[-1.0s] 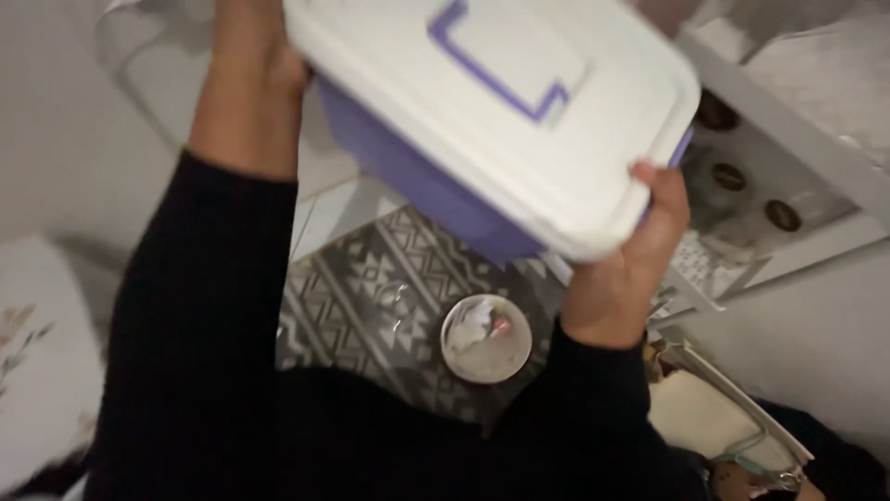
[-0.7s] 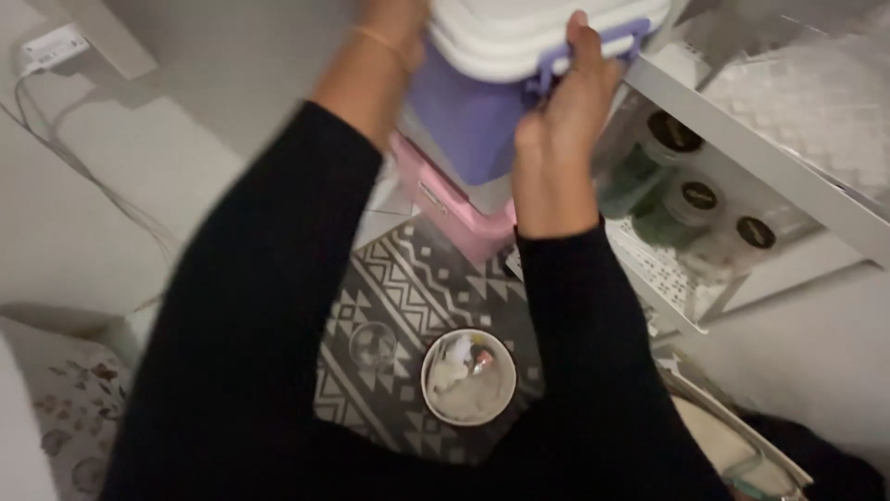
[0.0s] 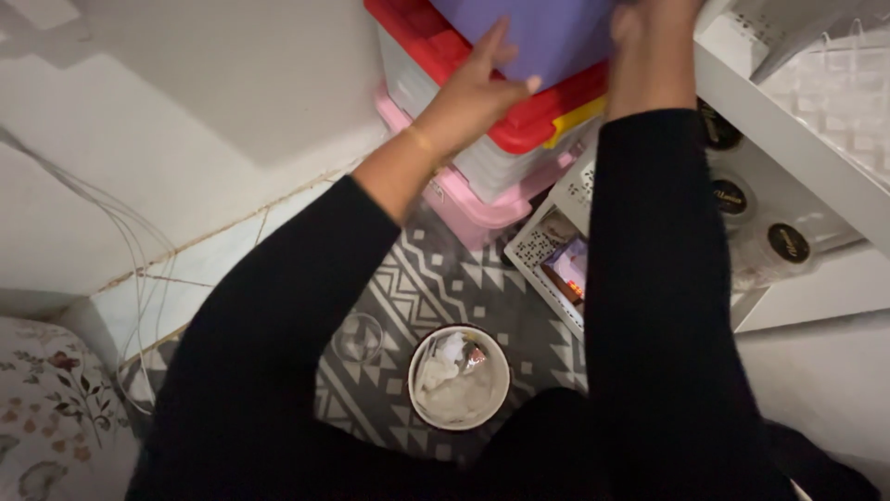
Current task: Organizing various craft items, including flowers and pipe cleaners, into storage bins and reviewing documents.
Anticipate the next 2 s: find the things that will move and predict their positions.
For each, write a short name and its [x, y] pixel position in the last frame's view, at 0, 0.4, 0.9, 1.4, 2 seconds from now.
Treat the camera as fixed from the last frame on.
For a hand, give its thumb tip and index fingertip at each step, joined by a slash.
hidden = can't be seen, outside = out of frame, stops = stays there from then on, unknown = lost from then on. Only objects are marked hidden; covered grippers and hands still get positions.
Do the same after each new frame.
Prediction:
purple storage box with white lid: [535, 25] [510, 59] hidden hidden hidden
thin white stick: hidden hidden outside outside [52, 311]
left hand: [534, 84]/[503, 21] [282, 368]/[300, 325] outside outside outside

